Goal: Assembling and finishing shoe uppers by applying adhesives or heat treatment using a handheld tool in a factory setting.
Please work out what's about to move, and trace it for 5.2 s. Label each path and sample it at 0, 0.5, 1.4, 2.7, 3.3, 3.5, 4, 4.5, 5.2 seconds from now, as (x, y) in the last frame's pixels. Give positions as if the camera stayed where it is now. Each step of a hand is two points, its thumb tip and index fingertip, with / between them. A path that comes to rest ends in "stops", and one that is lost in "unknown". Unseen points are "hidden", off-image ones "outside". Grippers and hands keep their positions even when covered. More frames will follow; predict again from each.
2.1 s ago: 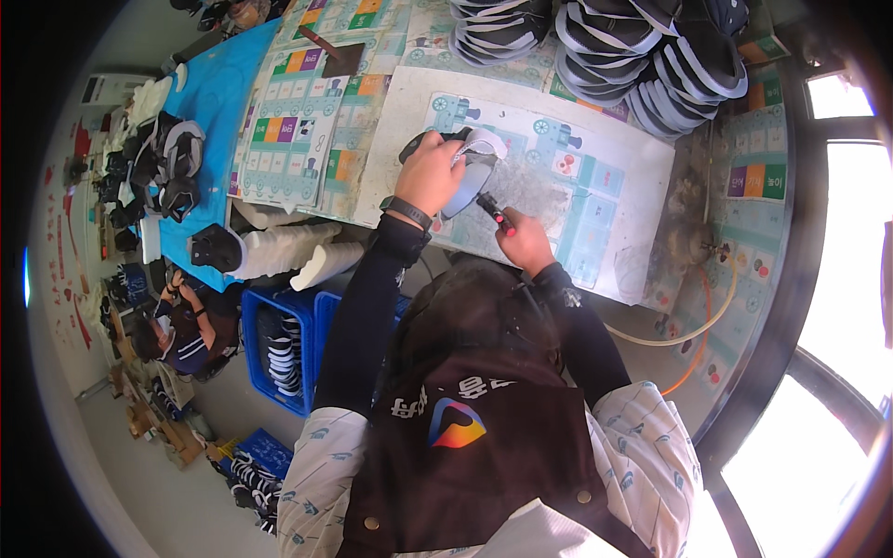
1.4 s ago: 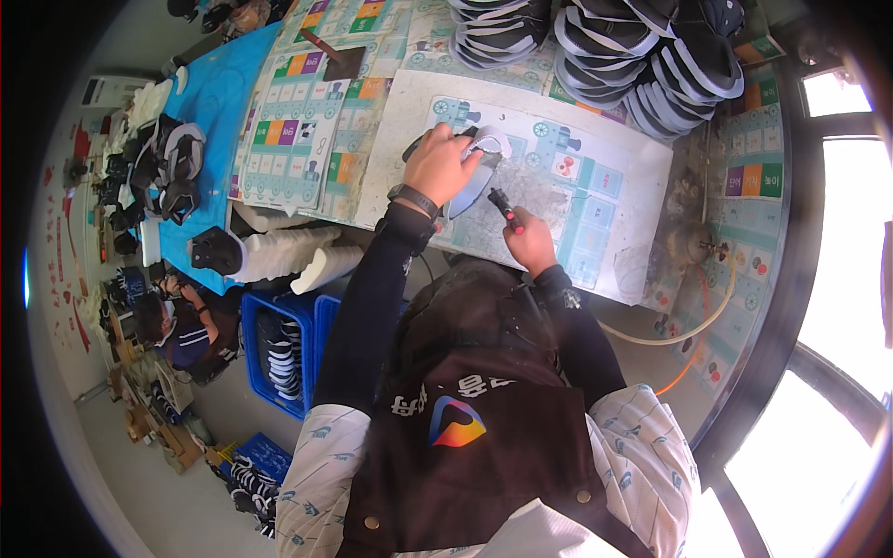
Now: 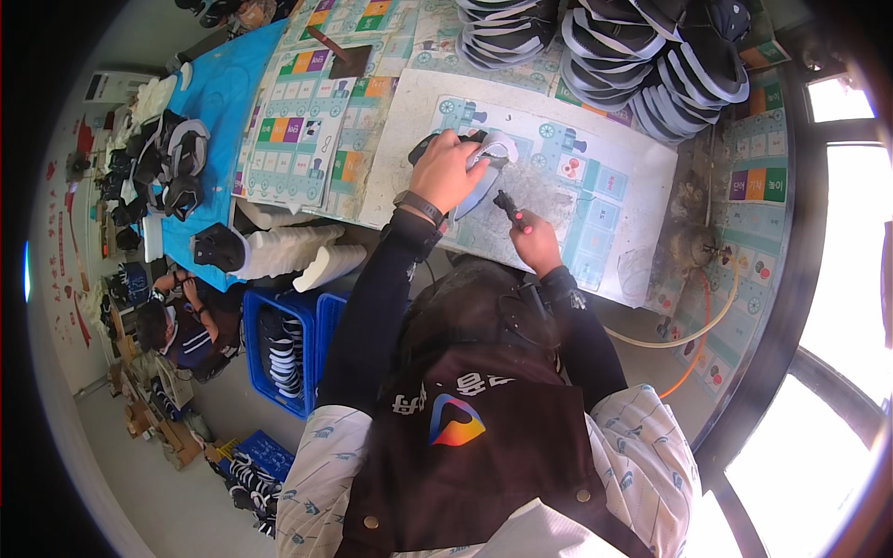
black shoe upper with grey lining: (477, 167) (478, 168) (474, 171) (466, 175) stops
left hand: (484, 158)/(477, 143) (483, 159)/(476, 144) (476, 163)/(468, 147) (464, 170)/(458, 154) (462, 175)/(456, 157) (460, 175)/(453, 156) (458, 177)/(450, 158) stops
right hand: (517, 223)/(516, 216) (509, 229)/(508, 225) (512, 221)/(513, 218) (503, 219)/(504, 212) (498, 228)/(498, 221) (498, 227)/(498, 222) (505, 224)/(506, 216) (509, 223)/(509, 220) (505, 231)/(507, 231)

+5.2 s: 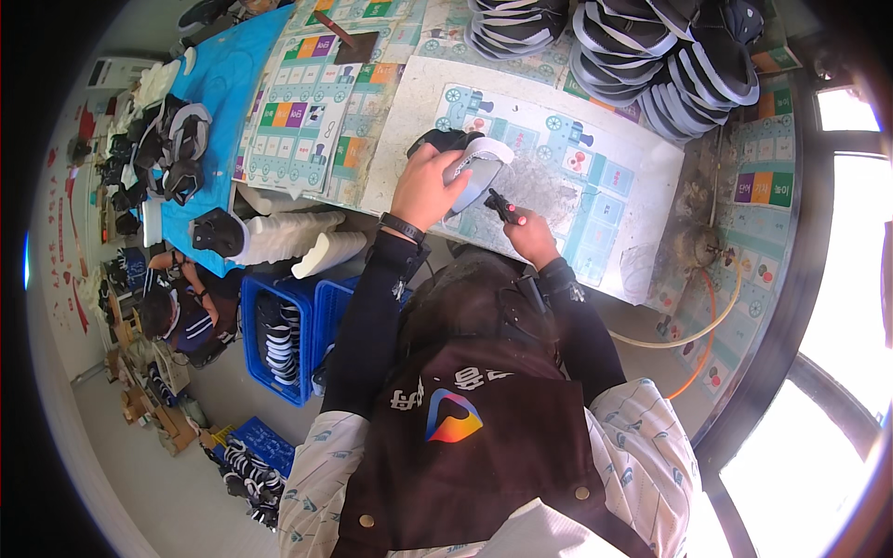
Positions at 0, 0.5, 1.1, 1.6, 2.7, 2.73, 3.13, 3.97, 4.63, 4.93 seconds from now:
black shoe upper with grey lining: (469, 167) (470, 166) (466, 147) (472, 167) (467, 172) stops
black handheld spray gun with red knobs and hoses: (502, 206) (501, 208) (520, 199) (515, 198) (514, 192) (516, 191) (521, 199) (510, 213) (498, 217) (497, 219)
left hand: (468, 171)/(461, 150) (469, 171)/(461, 151) (436, 154)/(424, 150) (436, 189)/(425, 181) (424, 196)/(415, 194) stops
right hand: (508, 222)/(510, 222) (509, 220)/(510, 213) (522, 222)/(515, 212) (523, 210)/(523, 207) (512, 209)/(515, 209) (514, 208)/(516, 208) (522, 213)/(521, 205) (516, 227)/(515, 224) (507, 228)/(508, 223) (504, 232)/(505, 230)

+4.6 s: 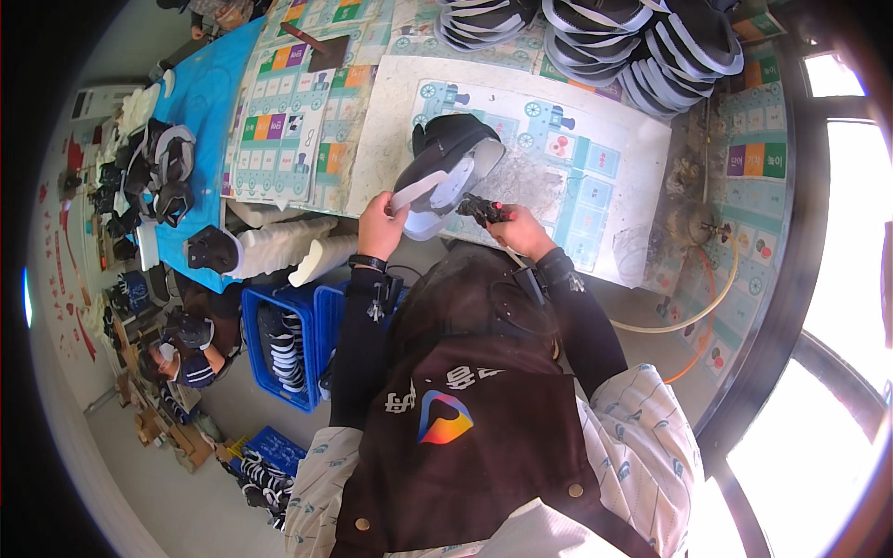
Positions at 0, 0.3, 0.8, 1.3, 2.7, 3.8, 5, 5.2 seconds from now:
black shoe upper with grey lining: (446, 169) (447, 168) (446, 167) (442, 175) (424, 197) (433, 190) (433, 169) (415, 173)
black handheld spray gun with red knobs and hoses: (481, 211) (481, 213) (485, 215) (589, 213) (611, 242) stops
left hand: (407, 200)/(397, 198) (406, 201)/(397, 198) (406, 202)/(396, 199) (397, 126)/(400, 137) (360, 198)/(353, 191) (360, 225)/(370, 210) (360, 207)/(368, 203) (336, 200)/(347, 203)
right hand: (493, 220)/(494, 215) (491, 225)/(491, 222) (494, 231)/(498, 233) (585, 233)/(591, 223) (507, 175)/(530, 163) (492, 163)/(499, 176) (488, 195)/(493, 167) (537, 213)/(544, 187)

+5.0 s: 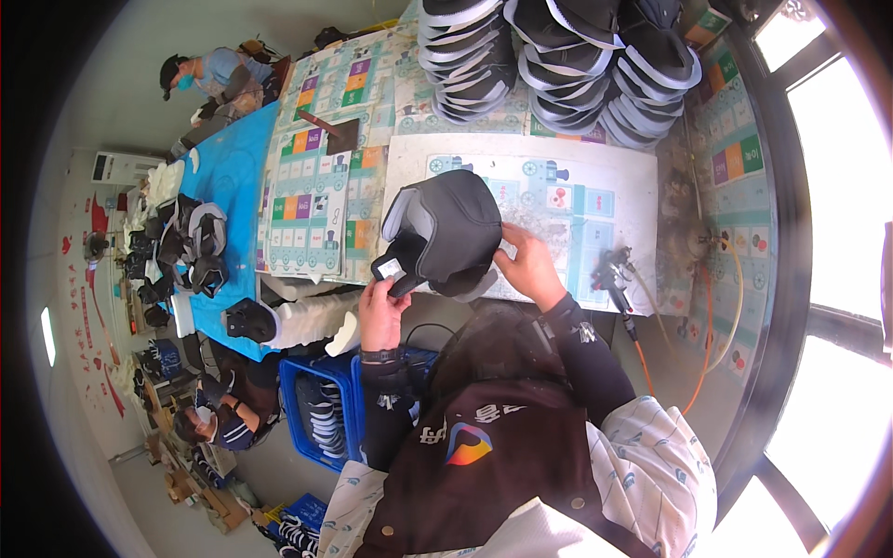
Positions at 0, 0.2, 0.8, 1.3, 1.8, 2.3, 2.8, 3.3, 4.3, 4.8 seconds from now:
black shoe upper with grey lining: (444, 234) (429, 240) (445, 222) (456, 200) (453, 201) (445, 202) (387, 181) (439, 188) (434, 197) (432, 198)
black handheld spray gun with red knobs and hoses: (614, 276) (614, 276) (612, 263) (547, 249) (533, 248) (530, 247) (555, 246) (510, 237) (511, 234) (506, 244)
left hand: (385, 273)/(391, 269) (364, 269)/(374, 271) (464, 196)/(458, 196) (509, 190)/(498, 188) (509, 190)/(498, 188) (499, 192)/(493, 192) (417, 184)/(413, 187) (481, 195)/(470, 193) (469, 214)/(459, 210) (468, 219)/(458, 214)
right hand: (493, 251)/(495, 226) (542, 261)/(545, 237) (607, 285)/(618, 262) (556, 265)/(552, 255) (542, 265)/(542, 254) (539, 267)/(536, 256) (557, 270)/(547, 255) (519, 251)/(514, 241) (517, 248)/(516, 244) (514, 257)/(512, 251)

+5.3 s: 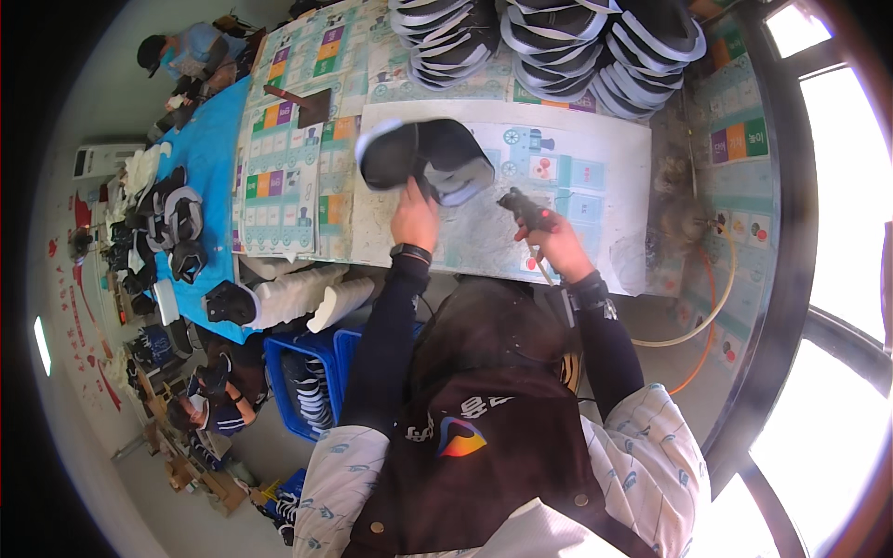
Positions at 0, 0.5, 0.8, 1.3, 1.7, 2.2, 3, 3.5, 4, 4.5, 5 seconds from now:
black shoe upper with grey lining: (426, 159) (440, 174) (438, 174) (446, 171) (441, 173) (439, 176) (424, 196) (436, 201) (436, 198) (424, 181) (426, 175)
black handheld spray gun with red knobs and hoses: (525, 211) (509, 220) (506, 221) (518, 212) (507, 213) (504, 226) (561, 212) (513, 238) (536, 238) (559, 213) (558, 216)
left hand: (431, 192)/(413, 170) (454, 217)/(441, 193) (451, 219)/(440, 192) (456, 215)/(443, 191) (452, 219)/(442, 192) (452, 221)/(440, 193) (380, 191)/(383, 206) (389, 197)/(393, 207) (386, 196)/(391, 207) (368, 187)/(375, 198) (365, 180)/(368, 183)
right hand: (531, 234)/(522, 220) (518, 233)/(516, 221) (516, 234)/(515, 225) (518, 230)/(517, 221) (512, 231)/(509, 222) (514, 236)/(514, 226) (565, 242)/(556, 218) (530, 253)/(527, 240) (551, 254)/(546, 242) (574, 243)/(566, 226) (576, 244)/(567, 224)

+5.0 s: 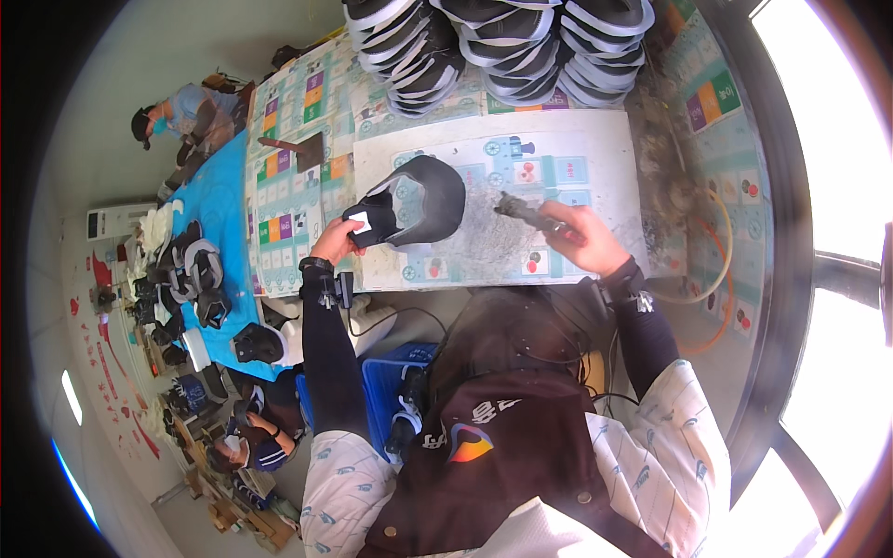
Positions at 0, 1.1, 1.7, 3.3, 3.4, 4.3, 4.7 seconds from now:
black shoe upper with grey lining: (413, 204) (424, 203) (430, 207) (423, 223) (419, 224) (296, 303) (271, 368)
black handheld spray gun with red knobs and hoses: (529, 216) (514, 234) (522, 234) (521, 247) (523, 240) (546, 234) (546, 234)
left hand: (358, 218)/(362, 220) (381, 199)/(388, 186) (387, 206)/(395, 192) (376, 235)/(384, 245) (370, 240)/(380, 249) (296, 335)/(304, 327) (280, 379)/(287, 374)
right hand: (552, 240)/(540, 222) (537, 252)/(523, 237) (550, 238)/(532, 224) (539, 254)/(534, 243) (541, 250)/(536, 236) (498, 235)/(494, 218) (453, 236)/(449, 224)

